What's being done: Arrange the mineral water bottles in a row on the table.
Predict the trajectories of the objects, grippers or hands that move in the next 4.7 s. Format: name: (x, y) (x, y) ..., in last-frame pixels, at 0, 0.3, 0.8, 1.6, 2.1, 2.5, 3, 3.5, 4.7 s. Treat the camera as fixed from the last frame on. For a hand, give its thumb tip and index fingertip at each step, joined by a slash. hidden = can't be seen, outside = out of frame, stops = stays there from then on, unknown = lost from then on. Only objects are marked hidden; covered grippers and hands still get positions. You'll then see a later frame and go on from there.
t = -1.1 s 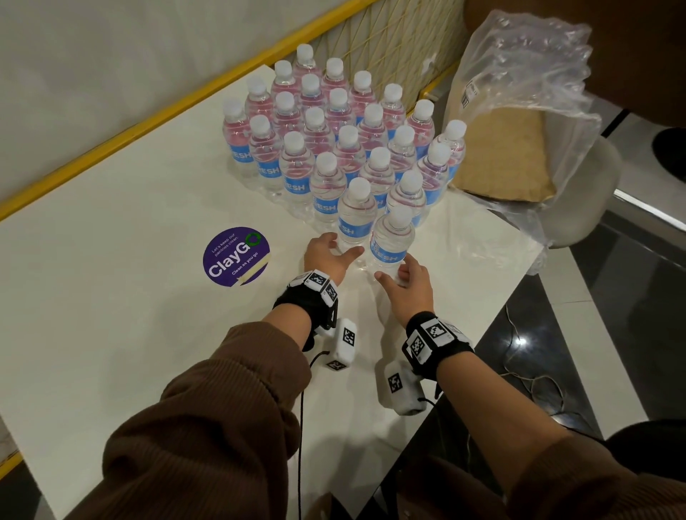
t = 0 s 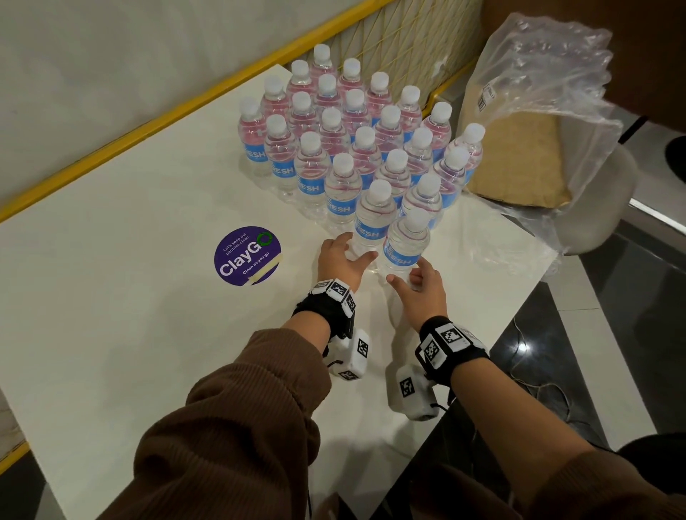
clear water bottle with blue label: (405, 242) (403, 246) (403, 246) (403, 246) (410, 246) (413, 247) (421, 245) stops
clear water bottle with blue label: (422, 204) (422, 204) (422, 204) (433, 212) (436, 216) (443, 215) (443, 215) (437, 216) (429, 218)
left hand: (377, 251)/(351, 233) (356, 230)/(336, 201) (378, 209)/(388, 190) (411, 236)/(425, 205) (414, 233)/(420, 203) (416, 233)/(416, 203) (441, 216)/(423, 178) (437, 185)/(430, 175) (443, 186)/(434, 165)
right hand: (391, 275)/(412, 256) (393, 281)/(413, 257) (393, 266)/(406, 255) (431, 191)/(430, 162) (434, 191)/(408, 174) (477, 162)/(454, 132) (458, 161)/(452, 145) (459, 167)/(440, 145) (458, 166)/(445, 147)

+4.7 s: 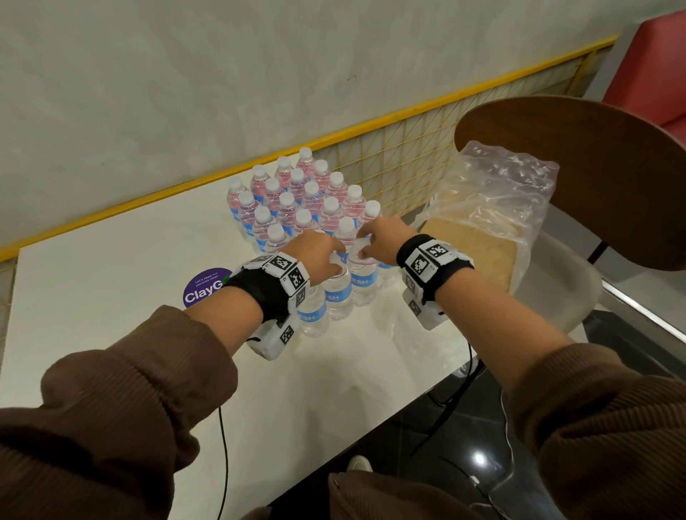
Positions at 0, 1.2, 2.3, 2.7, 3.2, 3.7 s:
left hand: (339, 264)/(344, 246) (368, 244)/(375, 231) (324, 326)/(270, 276) (332, 319)/(275, 267) (320, 307)/(319, 263) (316, 303)/(316, 273)
right hand: (361, 251)/(361, 235) (393, 231)/(377, 221) (376, 281)/(395, 240) (377, 281)/(396, 242) (338, 284)/(334, 244) (339, 284)/(332, 249)

